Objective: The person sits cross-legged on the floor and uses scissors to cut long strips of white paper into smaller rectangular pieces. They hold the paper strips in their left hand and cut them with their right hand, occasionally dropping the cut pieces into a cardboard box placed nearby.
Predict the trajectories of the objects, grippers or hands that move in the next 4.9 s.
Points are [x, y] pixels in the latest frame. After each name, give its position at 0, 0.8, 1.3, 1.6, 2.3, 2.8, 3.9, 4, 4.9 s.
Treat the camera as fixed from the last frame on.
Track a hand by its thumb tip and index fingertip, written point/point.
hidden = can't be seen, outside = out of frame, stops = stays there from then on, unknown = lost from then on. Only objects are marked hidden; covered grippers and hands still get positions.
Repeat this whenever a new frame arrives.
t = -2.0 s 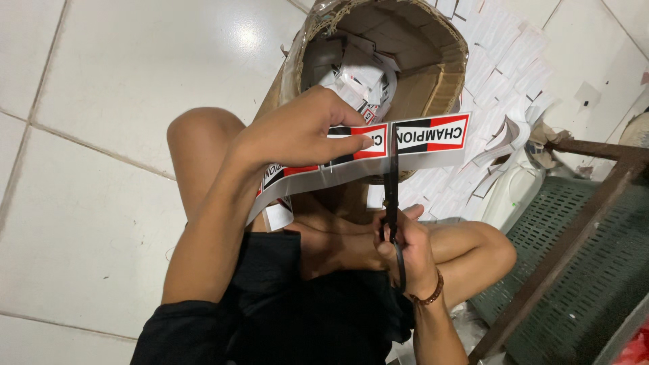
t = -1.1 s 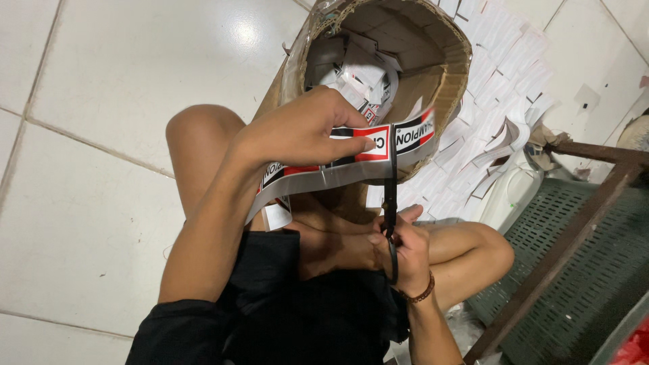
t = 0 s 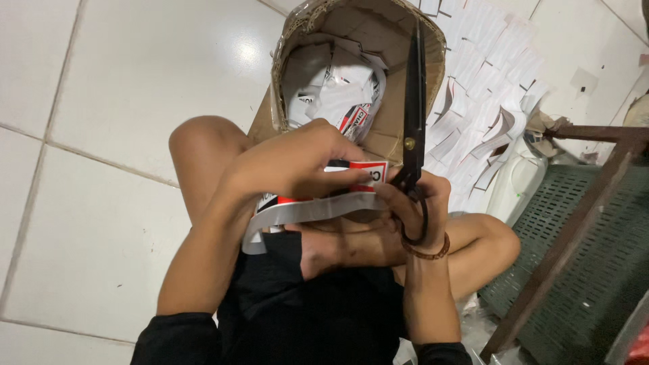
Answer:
large black scissors: [413, 140] [470, 161] [374, 227] [380, 214] [382, 209] [381, 205] [377, 198] [376, 196] [476, 116]
bunch of Champion label strips: [319, 195] [323, 187] [324, 170] [344, 167] [346, 160] [347, 156] [336, 161] [320, 176] [344, 161]
left hand: [366, 184]/[378, 193] [332, 187]/[334, 195] [348, 157]/[314, 166] [363, 162]/[328, 167] [362, 155]/[340, 164] [362, 151]/[348, 164] [353, 162]/[358, 171] [354, 165]/[361, 173] [365, 170]/[363, 174]
right hand: [379, 195]/[383, 198] [423, 199]/[409, 201] [411, 213]/[437, 238] [378, 260]/[365, 240] [382, 256]/[368, 239] [377, 247]/[369, 237] [365, 229]/[370, 234] [367, 224]/[369, 230] [426, 156]/[428, 163]

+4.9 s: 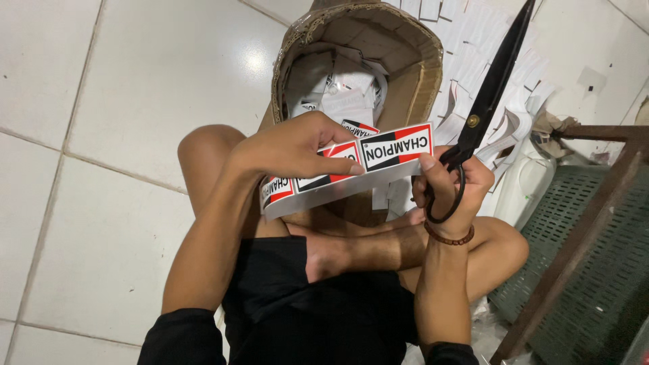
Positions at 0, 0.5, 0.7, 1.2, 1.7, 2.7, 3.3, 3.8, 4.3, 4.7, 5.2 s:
large black scissors: [475, 120] [479, 126] [479, 124] [475, 125] [417, 216] [382, 212] [383, 217] [382, 216] [381, 211] [388, 201] [407, 167]
bunch of Champion label strips: [345, 167] [350, 171] [352, 171] [350, 170] [340, 169] [341, 173] [340, 173] [337, 173] [336, 172] [317, 192] [316, 213]
left hand: [364, 176]/[362, 180] [360, 176]/[365, 178] [363, 178]/[366, 178] [363, 181]/[365, 179] [359, 173]/[356, 174] [367, 174]/[340, 180] [366, 176]/[350, 181] [364, 176]/[349, 181] [359, 176]/[361, 178] [356, 182]/[365, 181] [356, 209]/[365, 207]
right hand: [426, 160]/[429, 168] [430, 164]/[434, 171] [432, 162]/[434, 172] [432, 163]/[432, 172] [399, 244]/[396, 247] [381, 254]/[376, 251] [373, 249]/[379, 253] [373, 247]/[380, 252] [366, 242]/[375, 245] [370, 231]/[376, 238] [369, 223]/[374, 224]

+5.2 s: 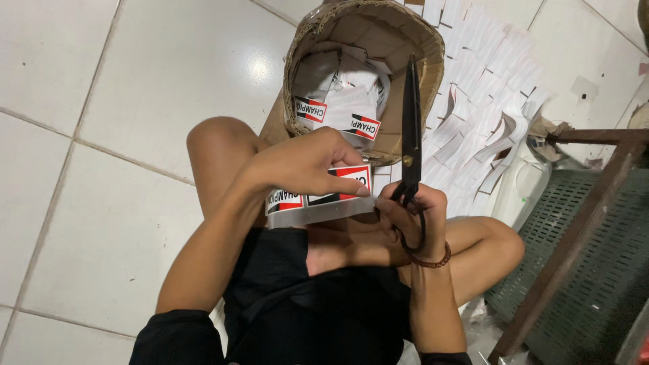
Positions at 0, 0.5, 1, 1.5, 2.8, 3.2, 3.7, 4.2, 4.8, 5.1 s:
large black scissors: [411, 157] [420, 165] [458, 160] [463, 163] [385, 240] [386, 215] [385, 214] [385, 213] [386, 190] [445, 178]
bunch of Champion label strips: [322, 199] [330, 209] [352, 194] [358, 196] [356, 157] [371, 163] [362, 163] [361, 165] [353, 160] [359, 71]
left hand: [362, 194]/[370, 193] [366, 219]/[365, 213] [335, 205]/[327, 214] [344, 209]/[339, 216] [358, 165]/[354, 171] [363, 173]/[362, 178] [365, 172]/[353, 182] [368, 172]/[351, 180] [374, 156]/[358, 160] [373, 86]/[350, 75]
right hand: [373, 211]/[377, 212] [379, 210]/[384, 213] [408, 200]/[412, 203] [414, 200]/[419, 203] [385, 286]/[372, 265] [386, 264]/[372, 243] [378, 251]/[376, 248] [376, 254]/[383, 254] [376, 225]/[382, 229] [422, 205]/[419, 215]

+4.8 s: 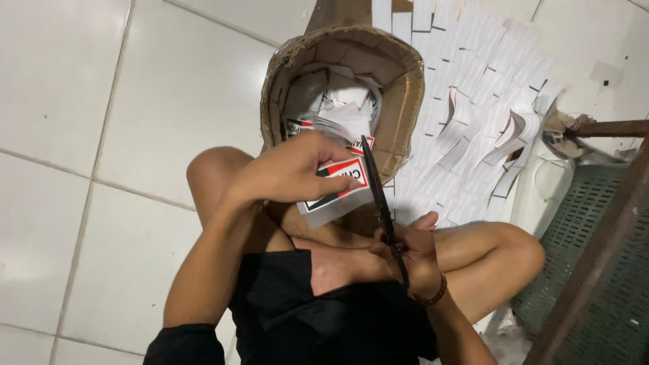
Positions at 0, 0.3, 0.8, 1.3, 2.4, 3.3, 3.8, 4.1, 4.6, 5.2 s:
large black scissors: [382, 210] [448, 193] [483, 186] [506, 185] [500, 177] [496, 172] [463, 172] [425, 179] [400, 180] [400, 180]
bunch of Champion label strips: [335, 191] [337, 98] hidden hidden hidden hidden hidden hidden hidden hidden
bunch of white-backed Champion label strips: hidden hidden [402, 125] [402, 125] [386, 101] [418, 124] [387, 152] [377, 197] [344, 225] [309, 279]
left hand: [355, 185]/[339, 190] [351, 112]/[331, 102] [429, 242]/[407, 248] [458, 143]/[431, 127] [423, 136]/[385, 129] [464, 126]/[451, 135] [401, 201]/[394, 196] [396, 239]/[404, 239] [351, 284]/[369, 288] outside
right hand: [374, 247]/[381, 250] [423, 221]/[421, 231] [456, 205]/[450, 216] [476, 204]/[462, 214] [477, 194]/[460, 204] [473, 190]/[458, 200] [441, 189]/[436, 198] [414, 197]/[421, 200] [392, 226]/[379, 225] [353, 261]/[324, 266]

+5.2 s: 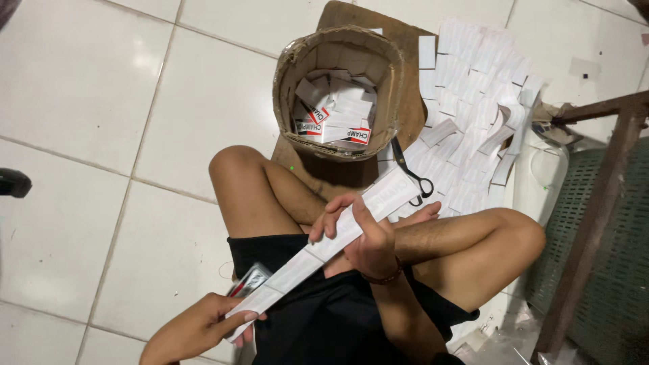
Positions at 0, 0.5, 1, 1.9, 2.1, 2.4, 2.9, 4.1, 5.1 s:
bunch of white-backed Champion label strips: [319, 248] [299, 229] [309, 229] [318, 227] [318, 227] [320, 226] [324, 226] [334, 227] [296, 174]
left hand: [259, 322]/[262, 331] [308, 241]/[315, 254] [306, 225]/[312, 219] [322, 244]/[337, 219] [322, 242]/[337, 219] [322, 238]/[340, 217] [325, 239]/[342, 218] [253, 273]/[259, 290] [306, 180]/[290, 218]
right hand: [355, 206]/[330, 214] [339, 195]/[333, 179] [358, 192]/[371, 194] [358, 192]/[365, 194] [358, 194]/[365, 194] [362, 195]/[370, 195] [366, 198]/[374, 198] [457, 184]/[465, 184] [412, 192]/[421, 186]

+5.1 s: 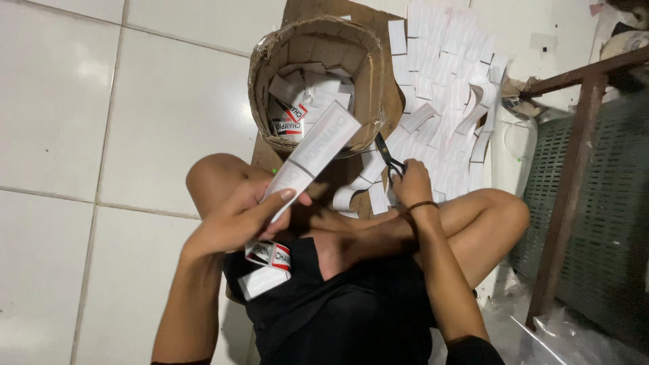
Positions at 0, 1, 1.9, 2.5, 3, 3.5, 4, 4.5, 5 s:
large black scissors: [388, 159] [395, 201] [366, 157] [378, 161] [389, 159] [392, 178] [391, 175] [470, 154] [453, 135]
bunch of white-backed Champion label strips: [289, 182] [315, 118] [316, 121] [302, 131] [326, 273] [338, 258] [347, 246] [355, 236] [341, 217]
left hand: [300, 188]/[289, 230] [326, 119]/[330, 142] [332, 119]/[316, 142] [330, 125]/[313, 150] [418, 201]/[346, 235] [397, 179]/[403, 189] [397, 179]/[400, 188] [372, 244]/[377, 244] [332, 234]/[329, 253]
right hand: [398, 180]/[406, 173] [394, 226]/[385, 233] [363, 187]/[377, 195] [370, 196]/[375, 200] [375, 189]/[375, 208] [378, 208]/[376, 220] [377, 207]/[375, 217] [433, 215]/[399, 216] [395, 195]/[403, 190]

